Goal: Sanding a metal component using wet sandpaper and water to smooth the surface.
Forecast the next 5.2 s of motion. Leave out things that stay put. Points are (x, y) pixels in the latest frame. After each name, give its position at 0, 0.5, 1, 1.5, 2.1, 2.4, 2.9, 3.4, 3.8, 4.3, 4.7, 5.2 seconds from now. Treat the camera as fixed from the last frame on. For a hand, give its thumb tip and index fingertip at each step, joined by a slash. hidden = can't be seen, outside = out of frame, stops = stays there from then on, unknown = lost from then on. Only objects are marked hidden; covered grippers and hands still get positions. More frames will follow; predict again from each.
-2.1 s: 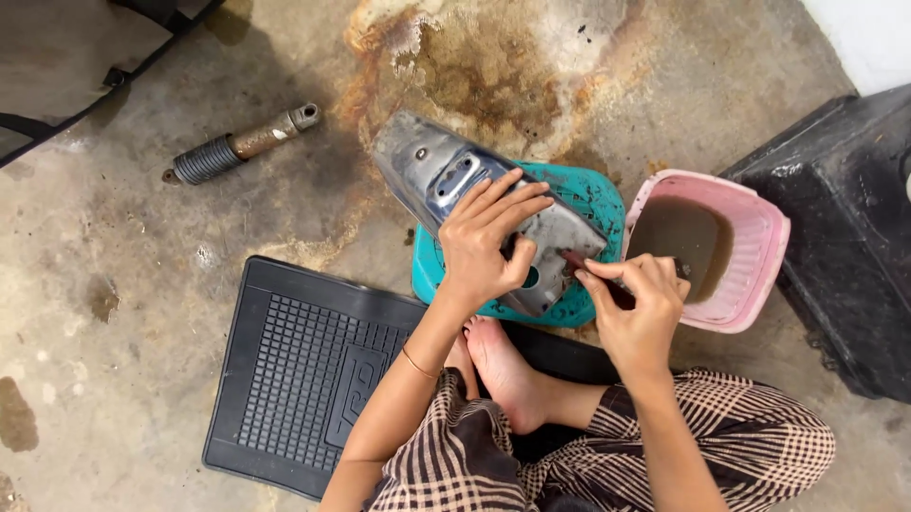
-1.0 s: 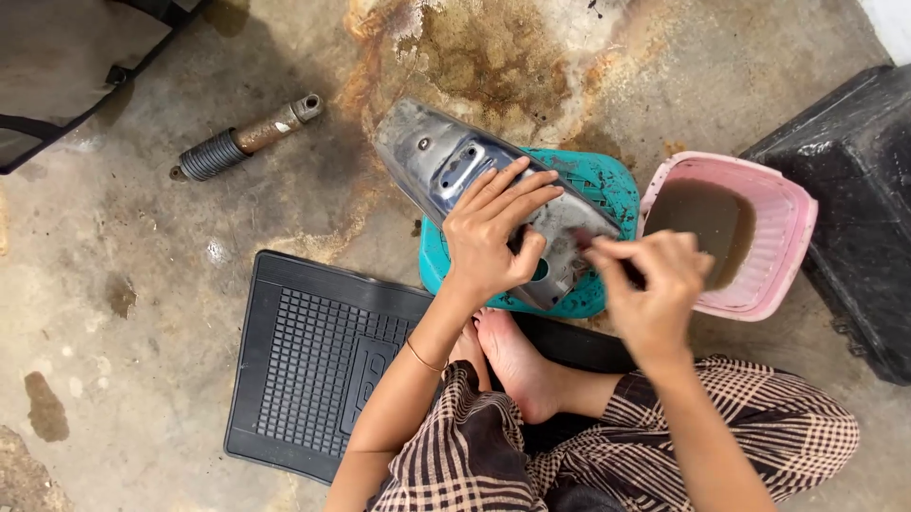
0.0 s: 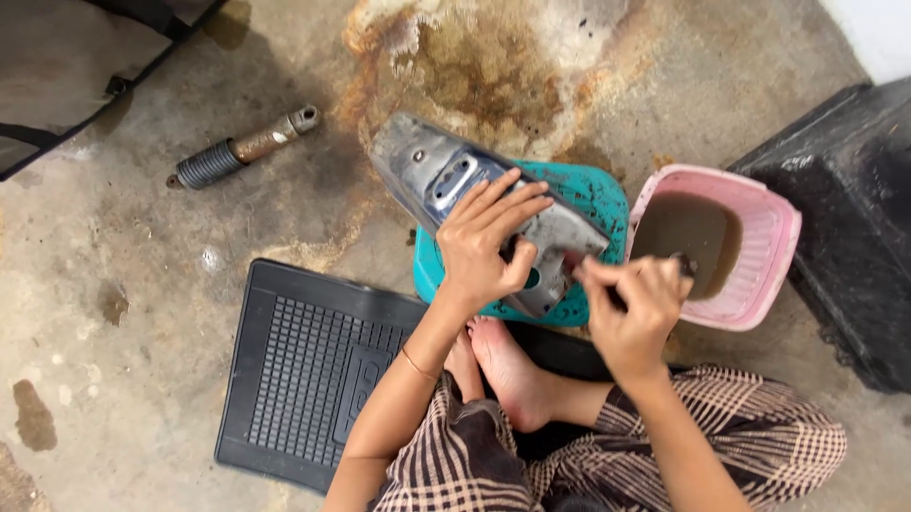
folded reddish-brown sandpaper: (596, 280) (581, 288) (613, 251) (559, 303) (559, 307) (564, 305) (571, 298) (614, 249) (623, 226) (572, 288) (574, 280) (591, 270)
left hand: (522, 232)/(554, 200) (518, 234)/(551, 201) (518, 235)/(553, 204) (513, 229)/(551, 200) (513, 230)/(552, 201) (514, 228)/(552, 199) (514, 234)/(552, 206) (515, 232)/(552, 204) (510, 233)/(549, 205) (497, 229)/(527, 192) (416, 172)/(421, 142) (379, 172)/(395, 174)
right hand: (585, 264)/(588, 268) (571, 274)/(574, 279) (594, 242)/(604, 238) (554, 290)/(554, 302) (558, 294)/(555, 305) (556, 293)/(555, 305) (562, 284)/(563, 286) (608, 238)/(617, 241) (621, 198)/(631, 195) (587, 270)/(579, 259) (575, 257)/(577, 248) (595, 245)/(597, 236)

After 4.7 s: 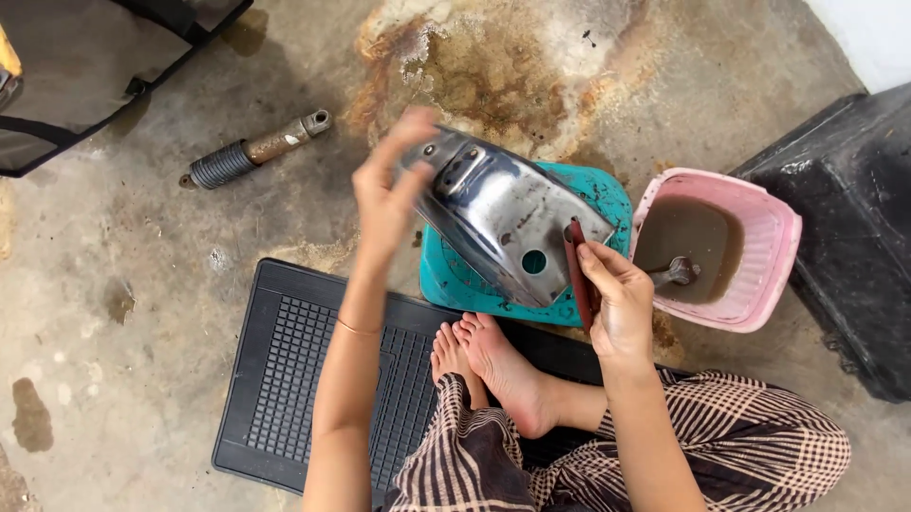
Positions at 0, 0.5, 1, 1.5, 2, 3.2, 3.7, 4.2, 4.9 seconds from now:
curved metal fender: (497, 210) (504, 205) (535, 229) (536, 233) (577, 228) (581, 224) (576, 224) (576, 224) (573, 233)
folded reddish-brown sandpaper: (581, 274) (597, 265) (675, 235) (678, 226) (730, 237) (693, 280) (670, 287) (665, 288) (678, 261)
left hand: (433, 159)/(438, 130) (390, 169)/(405, 172) (428, 274)/(421, 291) (493, 268)/(458, 189) (622, 290)/(595, 188) (621, 284)/(595, 188) (633, 291)/(594, 184) (635, 288)/(598, 187) (621, 297)/(600, 190)
right hand: (582, 251)/(584, 243) (602, 240)/(603, 232) (664, 224)/(659, 210) (666, 215)/(660, 199) (724, 226)/(724, 218) (673, 272)/(677, 261) (651, 269)/(657, 270) (652, 274)/(659, 281) (653, 240)/(658, 244)

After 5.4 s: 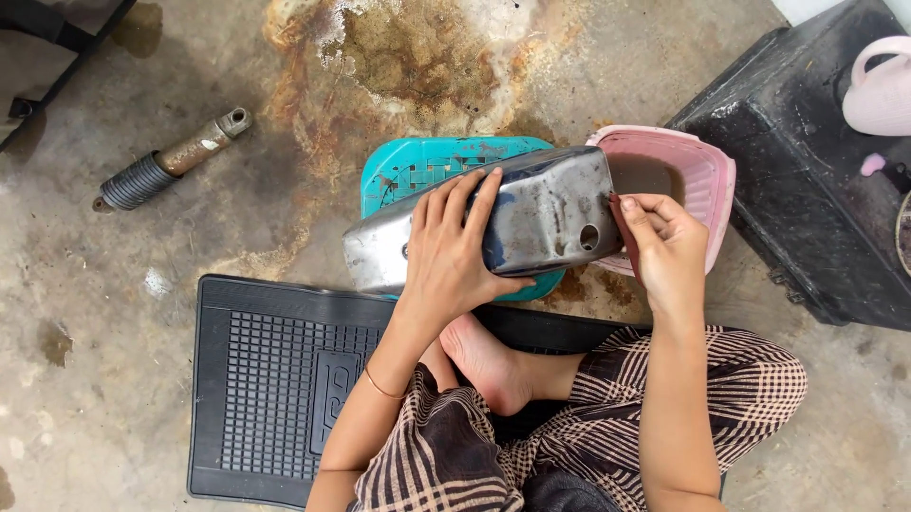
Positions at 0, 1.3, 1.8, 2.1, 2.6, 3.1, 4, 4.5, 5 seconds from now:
curved metal fender: (485, 220) (441, 218) (440, 218) (439, 217) (440, 216) (433, 214) (425, 211) stops
folded reddish-brown sandpaper: (626, 233) (662, 210) (667, 238) (661, 234) (666, 237) (569, 234) (522, 247) stops
left hand: (531, 285)/(500, 169) (500, 276)/(424, 175) (500, 272)/(426, 176) (499, 271)/(425, 176) (500, 270)/(424, 175) (501, 276)/(423, 174) (494, 258)/(430, 176) stops
right hand: (632, 198)/(627, 195) (675, 214)/(663, 204) (658, 218)/(645, 212) (650, 219)/(640, 209) (660, 215)/(647, 205) (549, 231)/(543, 218) (506, 226)/(498, 223) stops

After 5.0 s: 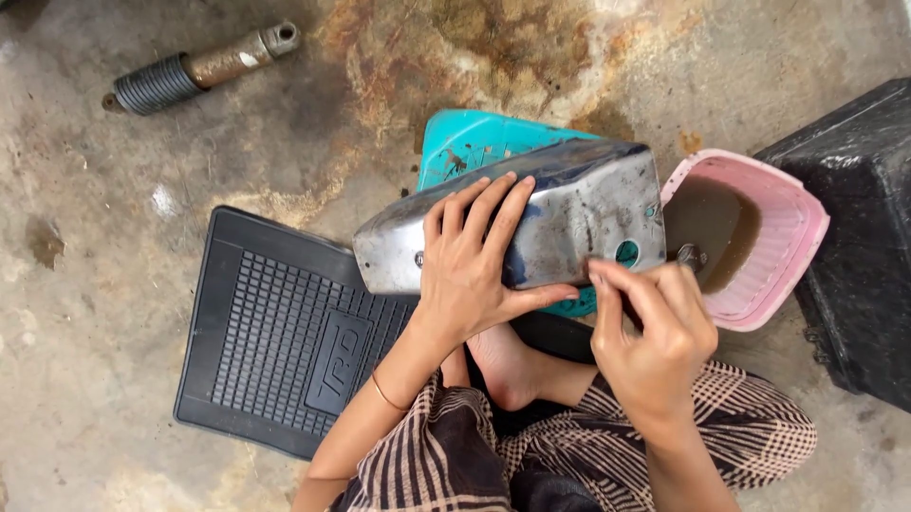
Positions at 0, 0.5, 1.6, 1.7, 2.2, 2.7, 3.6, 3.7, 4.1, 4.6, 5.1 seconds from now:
folded reddish-brown sandpaper: (619, 294) (622, 301) (619, 294) (617, 294) (610, 284) (604, 278) (731, 236) (727, 238) (767, 242) (629, 299) (633, 290)
right hand: (604, 267)/(595, 263) (608, 278)/(598, 271) (603, 266)/(593, 261) (604, 267)/(595, 260) (605, 260)/(596, 257) (609, 265)/(595, 262) (738, 243)/(746, 211) (734, 249)/(739, 214) (745, 244)/(778, 218) (612, 280)/(615, 276) (607, 267)/(620, 270)

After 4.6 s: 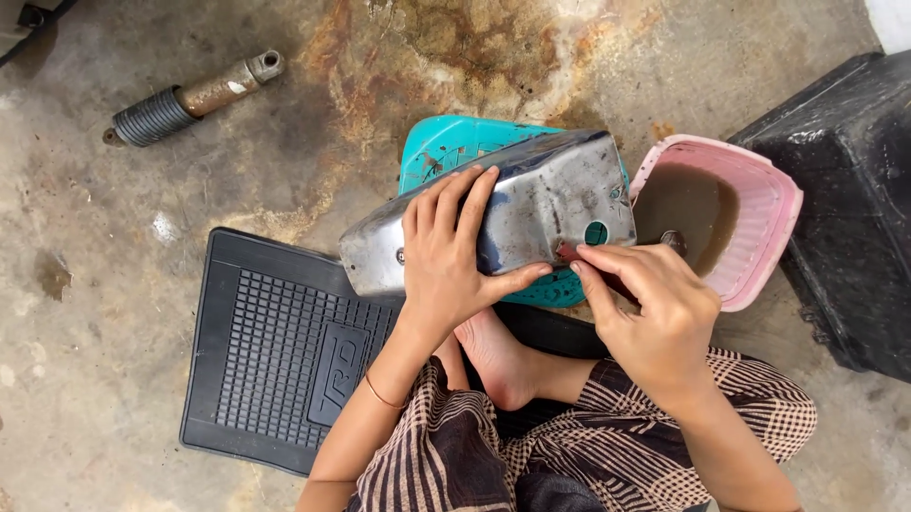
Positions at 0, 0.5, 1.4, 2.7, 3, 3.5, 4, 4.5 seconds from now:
curved metal fender: (492, 212) (488, 213) (485, 205) (469, 203) (474, 207) (476, 211) (479, 218) (484, 221)
folded reddish-brown sandpaper: (596, 272) (601, 264) (589, 251) (581, 206) (586, 205) (575, 187) (581, 222) (597, 259)
right hand: (579, 256)/(581, 251) (575, 245)/(586, 246) (560, 232)/(569, 243) (550, 190)/(562, 199) (551, 183)/(567, 203) (546, 167)/(558, 180) (549, 199)/(560, 214) (566, 239)/(573, 249)

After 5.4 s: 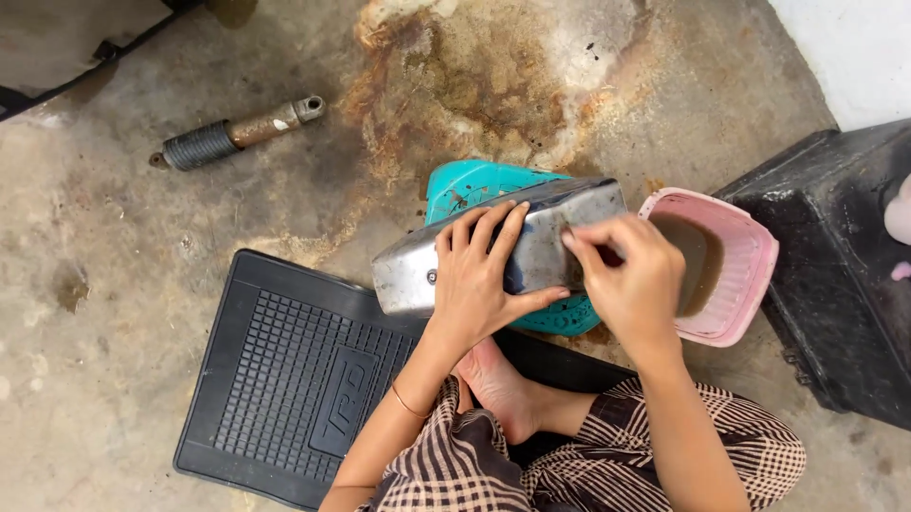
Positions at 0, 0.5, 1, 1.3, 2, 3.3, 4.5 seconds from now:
folded reddish-brown sandpaper: (596, 249) (593, 220) (593, 221) (610, 267) (617, 276) (605, 257) (617, 295)
right hand: (568, 233)/(578, 241) (562, 207)/(574, 210) (562, 206)/(573, 208) (573, 245)/(586, 251) (584, 257)/(596, 274) (572, 239)/(587, 258) (586, 275)/(594, 282)

